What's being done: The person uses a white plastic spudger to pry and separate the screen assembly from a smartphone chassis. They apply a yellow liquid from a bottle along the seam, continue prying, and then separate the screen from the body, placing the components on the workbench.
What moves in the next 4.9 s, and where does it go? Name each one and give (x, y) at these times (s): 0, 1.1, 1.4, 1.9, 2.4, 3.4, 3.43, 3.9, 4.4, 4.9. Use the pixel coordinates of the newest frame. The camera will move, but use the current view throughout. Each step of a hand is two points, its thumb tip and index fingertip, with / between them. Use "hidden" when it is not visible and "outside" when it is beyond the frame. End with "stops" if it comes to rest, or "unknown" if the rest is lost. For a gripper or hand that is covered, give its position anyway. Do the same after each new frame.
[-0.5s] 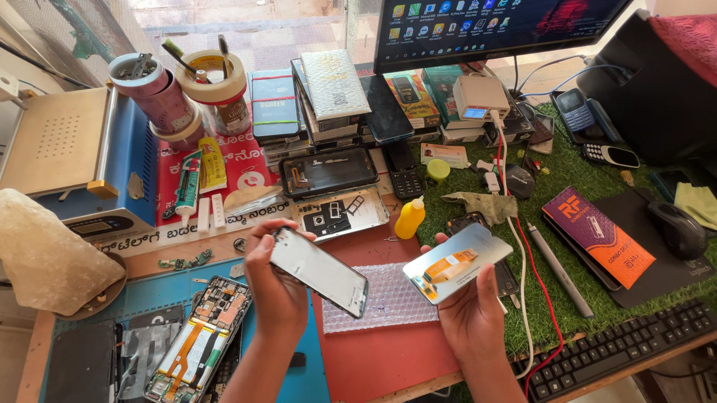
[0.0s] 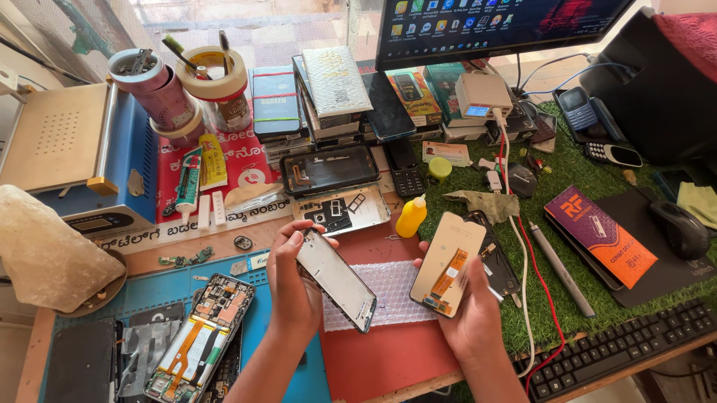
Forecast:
phone chassis frame with pale inner plate: (336, 280) (337, 282) (338, 282) (347, 287) (357, 282) (363, 255) (363, 251) (385, 134) (445, 91) (509, 256)
phone screen panel with orange flex cable: (448, 264) (444, 257) (446, 257) (446, 257) (445, 257) (404, 277) (402, 278) (388, 284) hidden hidden
thin white spudger tool: (493, 292) (481, 281) (482, 281) (480, 283) (471, 288) (421, 278) (420, 278) (404, 274) hidden hidden
left hand: (294, 237)/(307, 223) (297, 236)/(312, 223) (297, 236)/(312, 223) (312, 238)/(326, 229) (320, 239)/(333, 227) (331, 211)/(337, 206) (330, 205)/(336, 201) (358, 74)/(357, 73) (426, 9)/(412, 13) (524, 169)/(508, 155)
right hand: (480, 258)/(448, 236) (434, 294)/(453, 241) (434, 290)/(454, 241) stops

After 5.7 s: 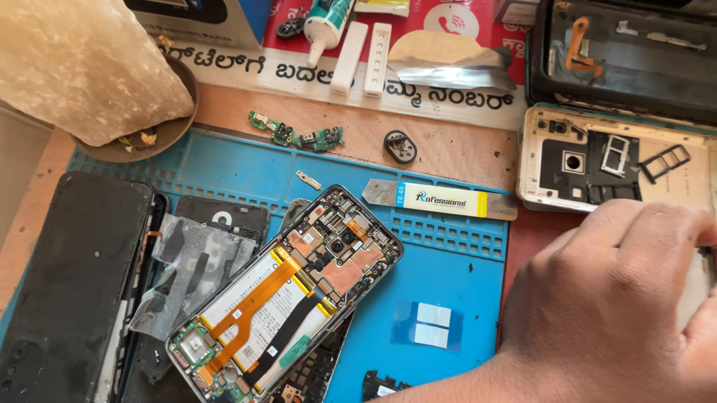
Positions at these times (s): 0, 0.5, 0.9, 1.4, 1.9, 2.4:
phone chassis frame with pale inner plate: (697, 285) (476, 306) (393, 299) (379, 291) (389, 300) (387, 290)
thin white spudger tool: hidden hidden hidden (465, 328) (445, 313) (417, 310)
bubble wrap sheet: (522, 246) (522, 246) (522, 246) (522, 246) (371, 342) (361, 336)
left hand: (702, 296)/(685, 253) (470, 238)/(457, 221) (385, 245)/(375, 233) (363, 240)/(356, 224) (368, 238)/(360, 250) (371, 237)/(360, 233)
right hand: (438, 341)/(456, 289) (392, 357)/(415, 301) (401, 369)/(425, 308) (411, 374)/(440, 304) (419, 343)/(422, 292) (383, 324)/(408, 287)

